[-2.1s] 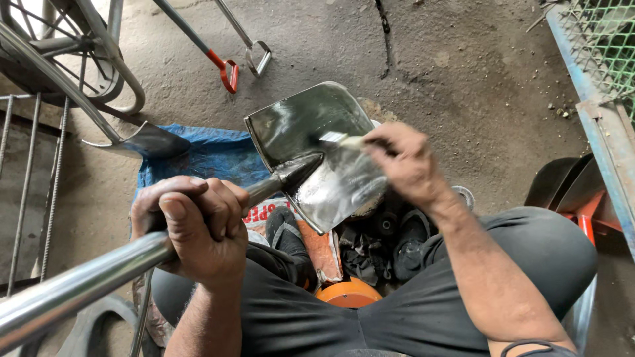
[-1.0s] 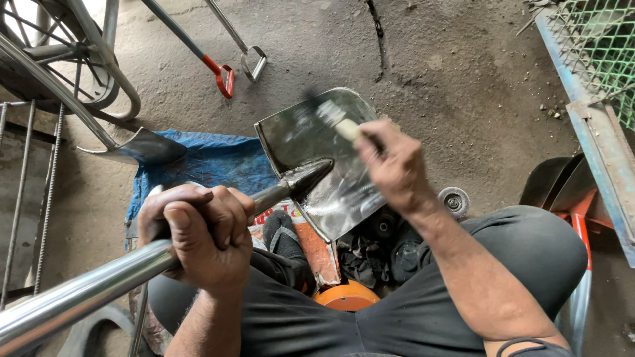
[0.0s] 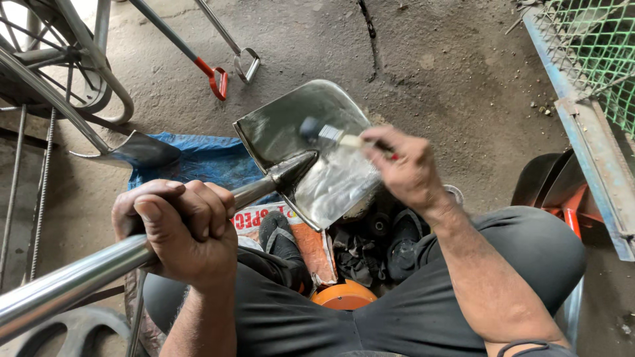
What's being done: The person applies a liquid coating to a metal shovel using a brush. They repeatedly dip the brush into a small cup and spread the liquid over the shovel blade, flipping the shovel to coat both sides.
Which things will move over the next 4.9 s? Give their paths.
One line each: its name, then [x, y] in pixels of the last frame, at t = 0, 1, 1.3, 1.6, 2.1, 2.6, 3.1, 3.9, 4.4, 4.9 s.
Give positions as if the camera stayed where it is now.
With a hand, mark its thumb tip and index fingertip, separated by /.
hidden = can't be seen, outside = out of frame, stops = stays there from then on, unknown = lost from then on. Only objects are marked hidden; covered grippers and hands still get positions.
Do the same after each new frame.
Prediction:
polished metal shovel: [298, 166] [288, 158] [283, 153] [285, 144] [285, 146] [271, 141] [260, 145] [278, 160] [284, 161] [301, 170]
small paintbrush with cream and red handle: [349, 141] [377, 133] [380, 128] [370, 135] [386, 117] [369, 162] [380, 146] [379, 141] [391, 111] [382, 99]
left hand: [138, 214]/[176, 197] [118, 218]/[147, 193] [119, 220]/[149, 194] [132, 218]/[165, 194] [149, 222]/[180, 196] [129, 218]/[158, 192] [93, 239]/[124, 212] [57, 243]/[112, 210] [86, 244]/[129, 211] [142, 242]/[180, 210]
right hand: [370, 145]/[369, 139] [390, 134]/[392, 133] [387, 135]/[388, 136] [376, 147]/[379, 149] [391, 123]/[396, 124] [386, 157]/[388, 161] [393, 145]/[395, 143] [399, 133]/[398, 131] [402, 117]/[404, 117] [397, 108]/[399, 105]

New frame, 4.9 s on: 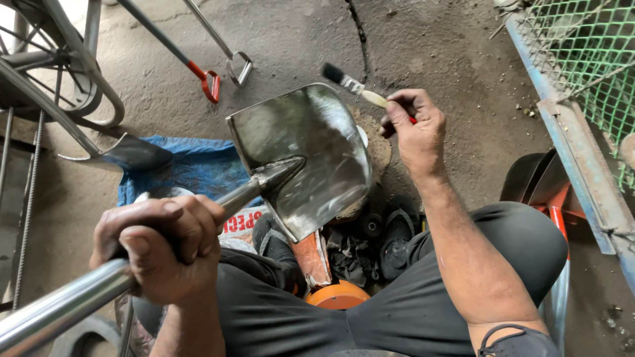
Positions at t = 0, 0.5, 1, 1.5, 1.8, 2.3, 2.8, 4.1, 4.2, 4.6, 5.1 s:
polished metal shovel: [288, 170] [276, 181] [261, 187] [266, 190] [264, 192] [210, 178] [247, 196] [247, 160] [238, 153] [222, 124] [228, 114]
small paintbrush with cream and red handle: [371, 96] [396, 92] [347, 146] [336, 143] [364, 122] [387, 140] [351, 168] [394, 117] [396, 116] [397, 99] [388, 119]
left hand: [128, 247]/[168, 214] [125, 225]/[117, 178] [176, 184]/[155, 169] [169, 187]/[161, 179] [142, 183]/[134, 180] [124, 172]/[131, 183] [161, 151]/[182, 155] [109, 271]/[128, 264] [122, 269]/[133, 262] [158, 239]/[161, 221] [175, 227]/[195, 204]
right hand: [387, 104]/[389, 101] [416, 97]/[418, 95] [372, 158]/[372, 150] [358, 157]/[356, 151] [374, 137]/[373, 130] [416, 124]/[419, 130] [374, 156]/[368, 153] [421, 121]/[424, 122] [424, 121]/[425, 120] [415, 124]/[413, 112] [397, 140]/[390, 126]

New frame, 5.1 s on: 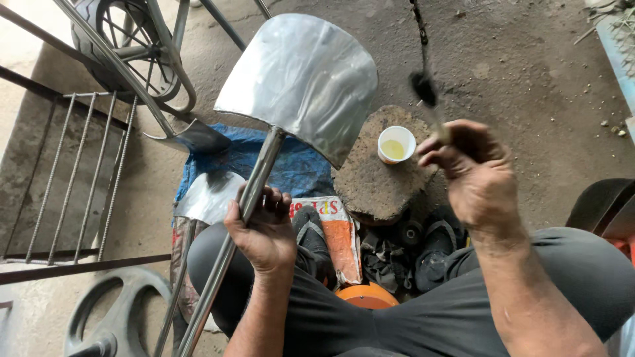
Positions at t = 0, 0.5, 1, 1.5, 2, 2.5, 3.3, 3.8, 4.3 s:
polished metal shovel: [288, 109] [298, 108] [307, 129] [326, 134] [298, 101] [301, 123] [320, 141] [336, 166] [346, 167]
small paintbrush with cream and red handle: [439, 124] [277, 199] [261, 199] [261, 202] [509, 63] [418, 133] [418, 134] [419, 137] [432, 127]
left hand: [229, 203]/[249, 185] [247, 211]/[262, 183] [279, 236]/[268, 223] [288, 212]/[283, 199] [308, 153]/[297, 161] [315, 168]/[305, 183] [328, 185]/[315, 199] [334, 210]/[321, 220] [338, 215]/[325, 222]
right hand: [446, 146]/[440, 131] [302, 204]/[292, 192] [286, 205]/[280, 194] [285, 211]/[277, 199] [533, 84]/[534, 80] [422, 132]/[428, 125] [420, 132]/[425, 133] [440, 127]/[443, 127] [460, 119]/[453, 122]

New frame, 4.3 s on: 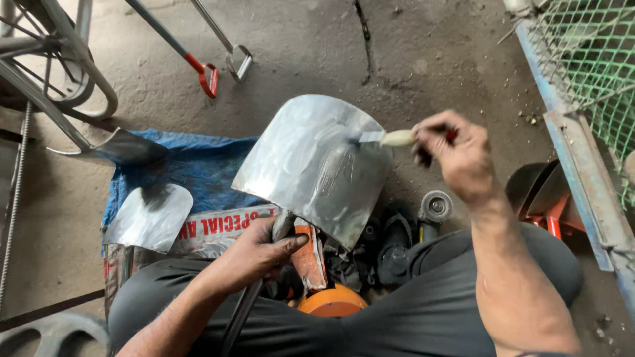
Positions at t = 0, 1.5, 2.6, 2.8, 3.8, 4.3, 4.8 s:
polished metal shovel: [308, 182] [318, 193] [331, 200] [326, 194] [335, 196] [335, 193] [339, 197]
small paintbrush with cream and red handle: [397, 138] [385, 170] [400, 140] [406, 197] [383, 203] [355, 160] [343, 169]
left hand: [303, 237]/[289, 245] [322, 259]/[315, 261] [331, 268]/[322, 271] [320, 257]/[314, 259] [340, 268]/[336, 266] [340, 266]/[337, 252] [345, 266]/[341, 250]
right hand: [425, 131]/[417, 133] [409, 175]/[407, 170] [423, 136]/[425, 133] [436, 181]/[434, 168] [408, 196]/[406, 186] [373, 159]/[374, 157] [366, 162]/[369, 160]

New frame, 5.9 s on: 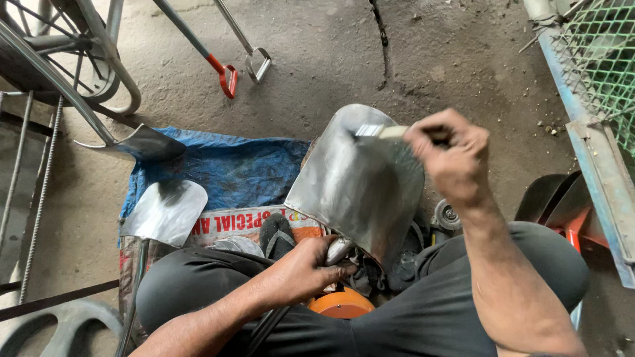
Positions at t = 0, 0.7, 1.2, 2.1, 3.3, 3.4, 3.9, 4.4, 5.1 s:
polished metal shovel: [354, 198] [355, 200] [358, 198] [359, 203] [338, 188] [334, 181] [313, 165] [299, 158] [299, 159]
small paintbrush with cream and red handle: [393, 132] [378, 162] [352, 175] [393, 122] [395, 174] [396, 201] [427, 156] [404, 174] [412, 154]
left hand: [356, 269]/[353, 264] [355, 271]/[350, 268] [360, 271]/[357, 261] [353, 276]/[351, 263] [322, 237]/[321, 244] [317, 231]/[314, 240] [297, 212]/[297, 220] [293, 204]/[287, 217] [293, 207]/[289, 219]
right hand: [413, 127]/[414, 131] [398, 159]/[399, 155] [373, 181]/[375, 174] [405, 122]/[409, 125] [418, 177]/[421, 175] [422, 201]/[425, 193] [448, 157]/[453, 155] [431, 175]/[433, 167] [434, 155]/[436, 153]

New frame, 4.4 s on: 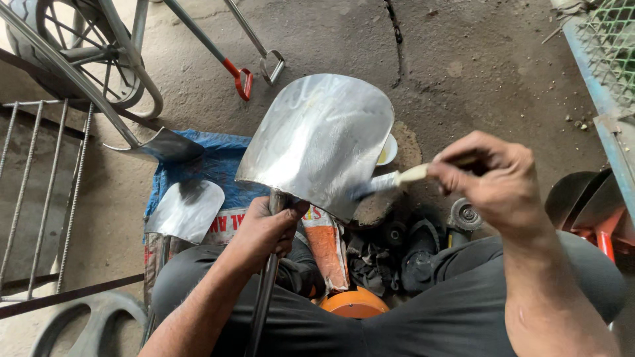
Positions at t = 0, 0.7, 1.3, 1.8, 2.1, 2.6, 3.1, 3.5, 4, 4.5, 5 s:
polished metal shovel: [308, 161] [307, 162] [306, 162] [308, 164] [310, 163] [313, 165] [316, 167] [318, 172] [321, 173] [327, 177] [333, 179]
small paintbrush with cream and red handle: [413, 175] [421, 154] [439, 130] [420, 169] [433, 138] [398, 181] [443, 114] [439, 110] [404, 162] [418, 135] [387, 188]
left hand: [303, 207]/[297, 220] [302, 210]/[299, 221] [301, 216]/[305, 222] [302, 219]/[301, 225] [303, 222]/[307, 226] [310, 222]/[306, 232] [311, 228]/[316, 230] [310, 234]/[318, 227] [320, 234]/[319, 240] [330, 237]/[331, 245] [340, 236]/[335, 247]
right hand: [441, 175]/[443, 167] [444, 154]/[446, 152] [458, 135]/[463, 132] [443, 181]/[449, 162] [452, 139]/[452, 136] [427, 183]/[424, 175] [458, 117]/[463, 118] [456, 109]/[460, 107] [426, 153]/[425, 148] [444, 141]/[447, 136] [415, 183]/[412, 178]

